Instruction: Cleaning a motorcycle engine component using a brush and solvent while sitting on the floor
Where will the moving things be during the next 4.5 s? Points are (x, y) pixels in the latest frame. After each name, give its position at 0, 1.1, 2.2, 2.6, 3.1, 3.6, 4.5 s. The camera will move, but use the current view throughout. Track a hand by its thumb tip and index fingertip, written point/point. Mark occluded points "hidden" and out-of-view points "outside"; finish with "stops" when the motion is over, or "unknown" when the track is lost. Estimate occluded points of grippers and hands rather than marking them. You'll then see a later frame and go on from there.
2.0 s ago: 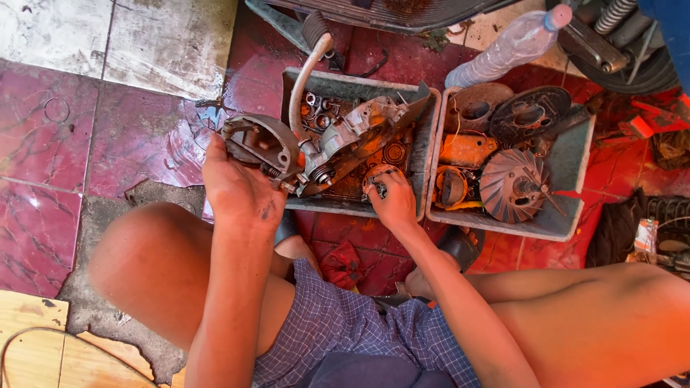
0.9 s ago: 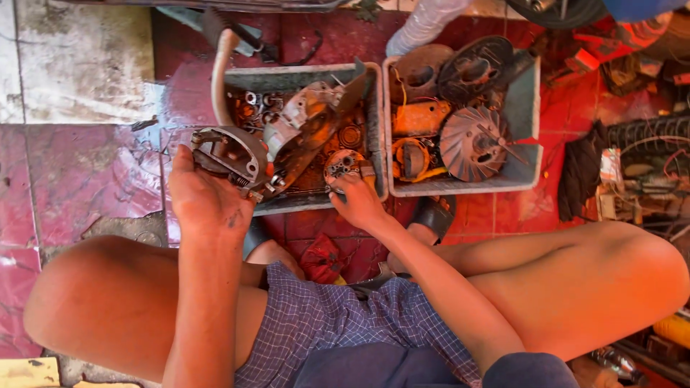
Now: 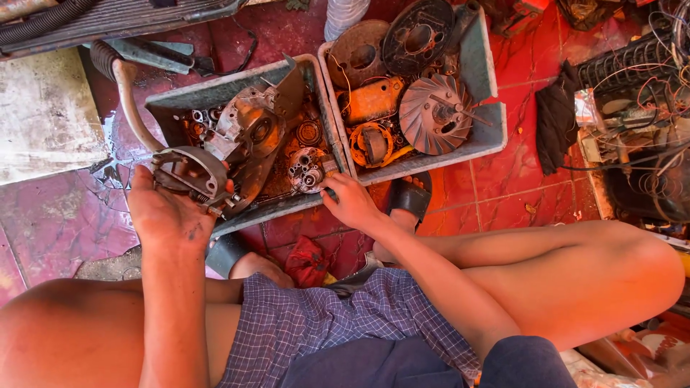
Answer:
grey metal engine component: (191, 177) (160, 191) (111, 214) (118, 210) (169, 194) (206, 170) (191, 155)
orange-handled paintbrush: (322, 181) (322, 181) (322, 181) (322, 181) (325, 175) (346, 126) (220, 219)
left hand: (140, 168)/(186, 149) (87, 189)/(150, 161) (23, 225)/(97, 189) (47, 217)/(106, 182) (105, 193)/(159, 169) (135, 166)/(190, 134) (136, 189)/(146, 138)
right hand: (324, 192)/(322, 188) (275, 210)/(271, 203) (272, 205)/(278, 201) (271, 205)/(269, 196) (335, 202)/(338, 182) (365, 107)/(366, 107) (232, 237)/(226, 217)

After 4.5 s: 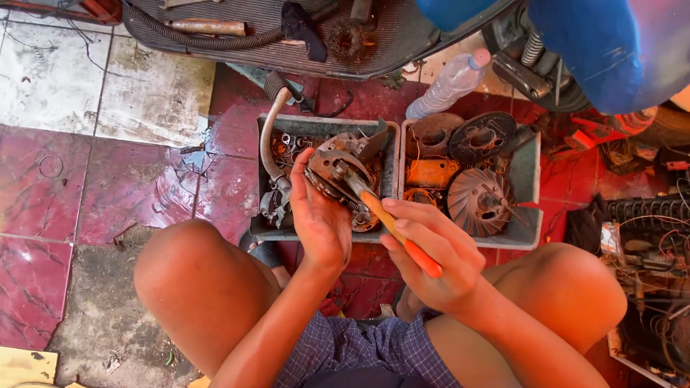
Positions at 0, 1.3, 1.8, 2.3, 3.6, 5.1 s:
grey metal engine component: (339, 169) (336, 162) (334, 160) (353, 163) (330, 160) (316, 158)
orange-handled paintbrush: (386, 217) (385, 232) (379, 216) (399, 226) (402, 233) (385, 230)
left hand: (296, 179)/(312, 148) (299, 153)/(301, 128) (294, 154)/(307, 130) (330, 171)/(344, 144) (292, 148)/(308, 128) (276, 153)/(289, 131)
right hand: (375, 233)/(389, 217) (379, 238)/(373, 236) (381, 232)/(375, 224) (393, 225)/(389, 221) (393, 237)/(386, 237) (380, 242)/(374, 235)

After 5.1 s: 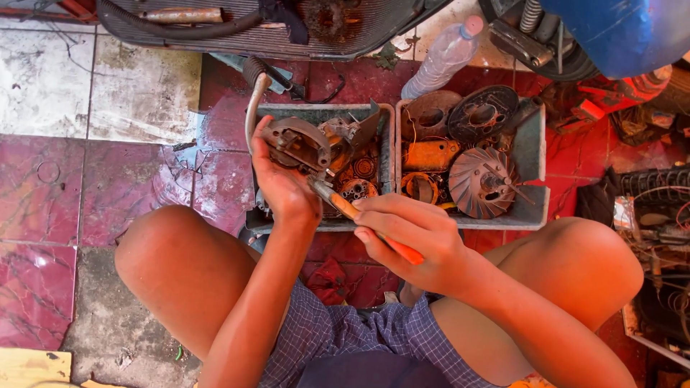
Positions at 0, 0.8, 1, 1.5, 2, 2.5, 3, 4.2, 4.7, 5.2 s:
grey metal engine component: (298, 145) (297, 149) (298, 149) (293, 152) (299, 151) (296, 148) (297, 148) (314, 154) (328, 157) (325, 153)
orange-handled paintbrush: (359, 217) (367, 217) (367, 212) (372, 213) (375, 203) (386, 197) (370, 232) (401, 209) (429, 194) (419, 196)
left hand: (254, 142)/(268, 118) (253, 144)/(267, 123) (253, 145)/(272, 125) (248, 140)/(265, 126) (252, 148)/(275, 130) (254, 141)/(288, 124) (266, 144)/(286, 135) (273, 128)/(320, 127) (290, 124)/(346, 142) (288, 128)/(334, 124)
right hand: (359, 230)/(353, 223) (364, 225)/(357, 222) (362, 225)/(358, 219) (370, 217)/(366, 215) (374, 213)/(370, 213) (393, 215)/(385, 205) (366, 240)/(361, 234) (412, 221)/(405, 213) (431, 204)/(431, 200) (419, 205)/(412, 206)

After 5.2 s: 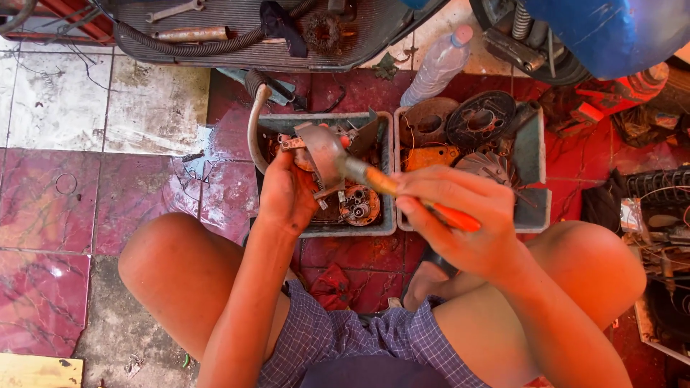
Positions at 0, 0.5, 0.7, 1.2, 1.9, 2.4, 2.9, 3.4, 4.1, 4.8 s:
grey metal engine component: (319, 156) (308, 170) (310, 171) (304, 175) (311, 171) (342, 193) (343, 204) (341, 198) (342, 191) (339, 191)
orange-handled paintbrush: (399, 190) (369, 212) (370, 212) (367, 218) (393, 209) (424, 199) (428, 178) (442, 171) (436, 177) (409, 195)
left hand: (283, 133)/(327, 128) (288, 139)/(318, 154) (291, 143)/(322, 153) (281, 145)/(308, 152) (276, 139)/(318, 147) (316, 144)/(350, 159) (330, 154)/(364, 181) (321, 146)/(360, 182) (331, 170)/(359, 170) (337, 149)/(348, 162)
right hand: (400, 198)/(393, 199) (374, 225)/(365, 226) (372, 242)/(371, 231) (363, 248)/(362, 237) (397, 200)/(393, 205) (427, 180)/(417, 193) (451, 158)/(438, 166) (468, 152)/(452, 159) (442, 172)/(442, 180) (405, 188)/(402, 193)

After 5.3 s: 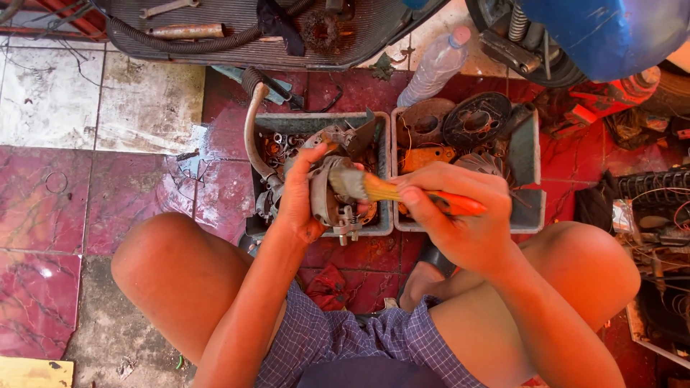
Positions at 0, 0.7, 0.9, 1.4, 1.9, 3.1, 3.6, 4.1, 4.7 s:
grey metal engine component: (336, 194) (336, 191) (334, 199) (341, 198) (331, 188) (328, 178) (324, 178) (325, 179) (331, 179)
orange-handled paintbrush: (401, 193) (420, 163) (419, 173) (394, 192) (405, 174) (376, 224) (369, 231) stops
left hand: (327, 145)/(355, 166) (321, 142)/(354, 159) (330, 149)/(355, 159) (330, 155)/(349, 168) (321, 141)/(341, 150) (310, 142)/(336, 147) (302, 145)/(331, 146) (308, 151)/(323, 157) (313, 151)/(340, 151)
right hand: (401, 185)/(399, 192) (431, 153)/(424, 162) (437, 156)/(427, 168) (396, 178)/(394, 191) (415, 154)/(407, 170) (370, 227)/(357, 226) (368, 238)/(363, 233) (370, 251)/(361, 239) (368, 253)/(362, 240)

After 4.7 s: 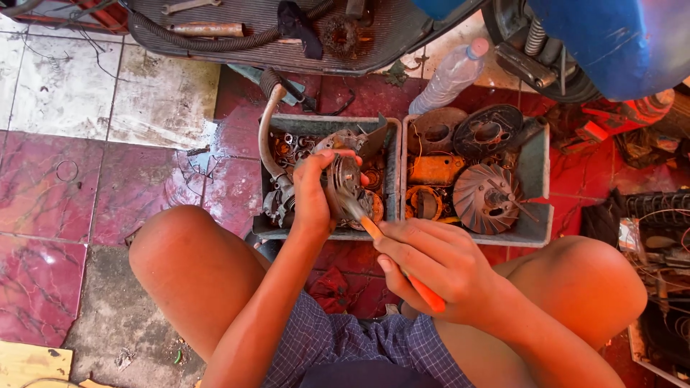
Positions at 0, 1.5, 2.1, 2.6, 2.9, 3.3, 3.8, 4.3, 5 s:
grey metal engine component: (344, 184) (352, 186) (346, 183) (310, 178) (292, 193) (305, 187) (311, 187) (316, 185) (296, 190)
orange-handled paintbrush: (384, 244) (451, 205) (449, 211) (441, 197) (396, 228) (391, 223) (388, 232) stops
left hand: (328, 156)/(355, 156) (333, 152)/(364, 155) (330, 152)/(361, 155) (282, 148)/(298, 151) (267, 161)/(281, 164) (286, 156)/(298, 161) (292, 155)/(305, 160) (294, 154)/(306, 153) (268, 162)/(292, 158)
right hand: (383, 261)/(378, 247) (453, 199)/(446, 204) (446, 199)/(438, 209) (433, 181)/(427, 193) (387, 234)/(384, 228) (394, 222)/(394, 215) (389, 237)/(401, 230) (431, 105)/(499, 87) (427, 87)/(474, 76)

